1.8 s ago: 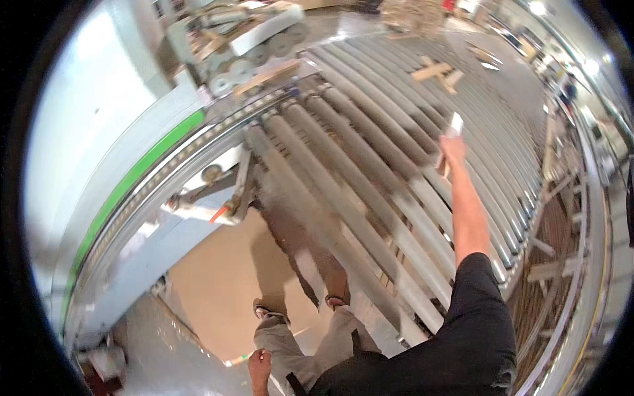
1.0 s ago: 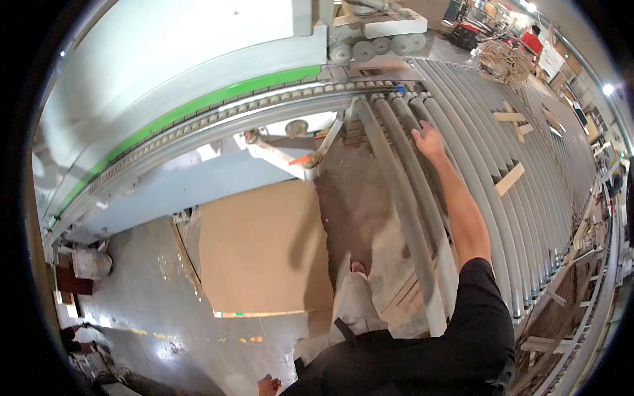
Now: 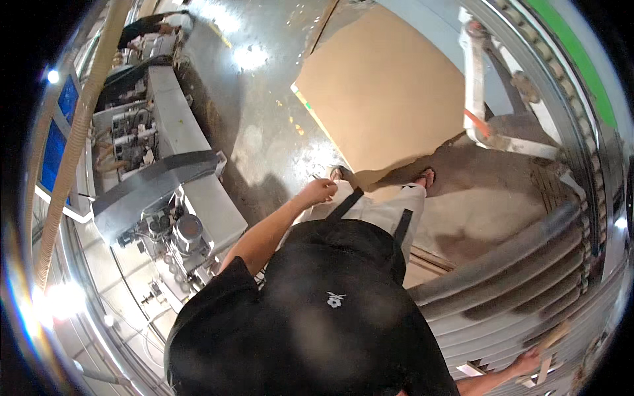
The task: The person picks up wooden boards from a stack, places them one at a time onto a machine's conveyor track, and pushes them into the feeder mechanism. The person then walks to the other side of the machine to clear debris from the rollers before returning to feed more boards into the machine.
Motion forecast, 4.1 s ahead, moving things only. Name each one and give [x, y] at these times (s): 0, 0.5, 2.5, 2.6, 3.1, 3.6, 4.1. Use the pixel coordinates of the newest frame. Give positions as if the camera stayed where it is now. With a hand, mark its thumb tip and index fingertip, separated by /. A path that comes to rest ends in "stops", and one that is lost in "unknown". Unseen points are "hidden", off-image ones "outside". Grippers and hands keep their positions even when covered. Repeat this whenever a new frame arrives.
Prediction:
left hand: [338, 186]/[337, 188] [301, 202]/[306, 199] [170, 78]/[173, 78] [174, 76]/[177, 76] [172, 62]/[171, 64] [164, 21]/[166, 21] outside
right hand: [537, 348]/[542, 351] [545, 285]/[555, 287] [215, 38]/[215, 41] [200, 32]/[202, 34] [188, 15]/[191, 16] outside outside

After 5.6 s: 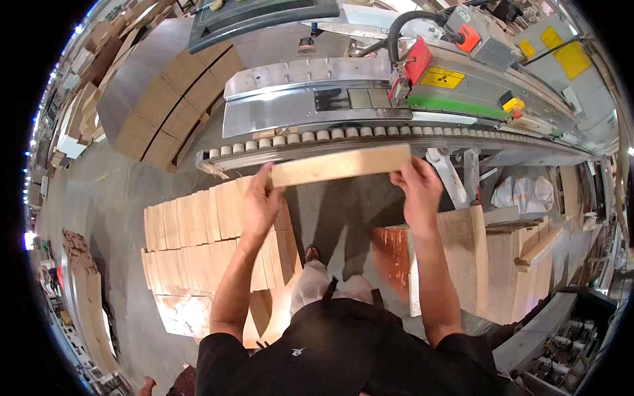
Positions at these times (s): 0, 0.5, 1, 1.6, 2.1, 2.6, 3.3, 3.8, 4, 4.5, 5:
narrow light wooden board: [341, 165] [298, 95] [310, 92] [358, 84] [380, 90] hidden hidden hidden hidden hidden hidden
narrow light wooden board: [543, 248] [543, 248] [543, 248] [543, 248] [543, 248] [537, 266] [318, 148] [284, 98] [281, 100] [295, 98] [325, 95]
left hand: [278, 188]/[269, 163] [250, 118]/[251, 106] [262, 114]/[266, 105] [330, 102]/[333, 99] [369, 96]/[365, 91] [385, 148]/[384, 144] [282, 142]/[294, 118] [255, 116]/[254, 99] [240, 119]/[240, 107] [253, 117]/[253, 105] [284, 111]/[283, 100]
right hand: [406, 165]/[403, 158] [335, 103]/[331, 102] [324, 102]/[322, 108] [358, 101]/[360, 101] [500, 232]/[512, 233] [518, 295]/[517, 295] [365, 157]/[362, 158] [291, 124]/[305, 106] [285, 123]/[303, 104] [295, 117]/[320, 100] [322, 110]/[350, 101]

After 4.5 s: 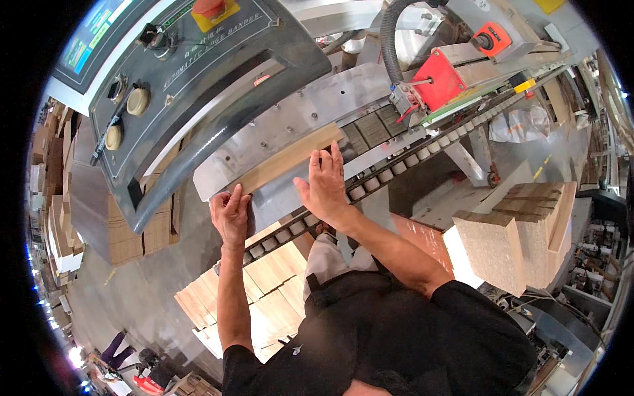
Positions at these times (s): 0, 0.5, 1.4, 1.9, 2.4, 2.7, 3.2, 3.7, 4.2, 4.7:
narrow light wooden board: [285, 159] [319, 140] [374, 110] hidden hidden hidden hidden hidden hidden hidden
narrow light wooden board: [562, 218] [562, 218] [562, 218] [558, 205] [293, 198] [258, 175] [262, 174] [295, 154] [320, 141] [338, 131]
left hand: [248, 198]/[240, 186] [280, 179]/[272, 166] [376, 116]/[363, 109] [387, 190]/[390, 169] [257, 222]/[237, 210] [231, 207]/[217, 197] [224, 214]/[219, 203] [255, 194]/[252, 182] [279, 181]/[276, 169] [299, 165]/[298, 153]
right hand: [297, 182]/[318, 150] [324, 160]/[351, 136] [520, 239]/[536, 234] [553, 250]/[553, 243] [359, 184]/[352, 175] [315, 169]/[317, 148] [286, 200]/[297, 169] [304, 177]/[331, 148] [328, 155]/[354, 135] [340, 148]/[367, 130]

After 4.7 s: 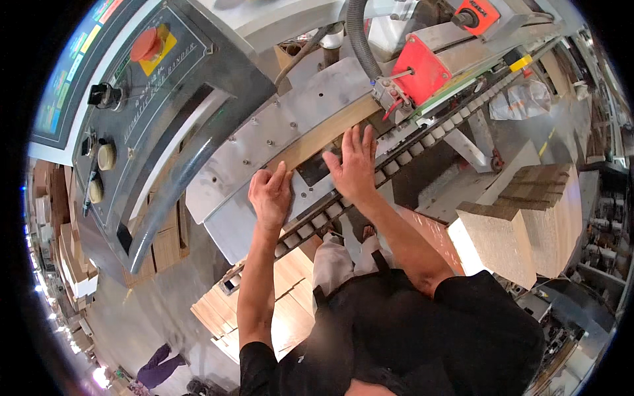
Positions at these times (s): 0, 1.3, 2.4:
left hand: [288, 175]/[285, 164] [350, 306]/[349, 307] [376, 364]/[379, 359]
right hand: [327, 153]/[354, 129] [318, 237]/[304, 220] [306, 249]/[297, 240]

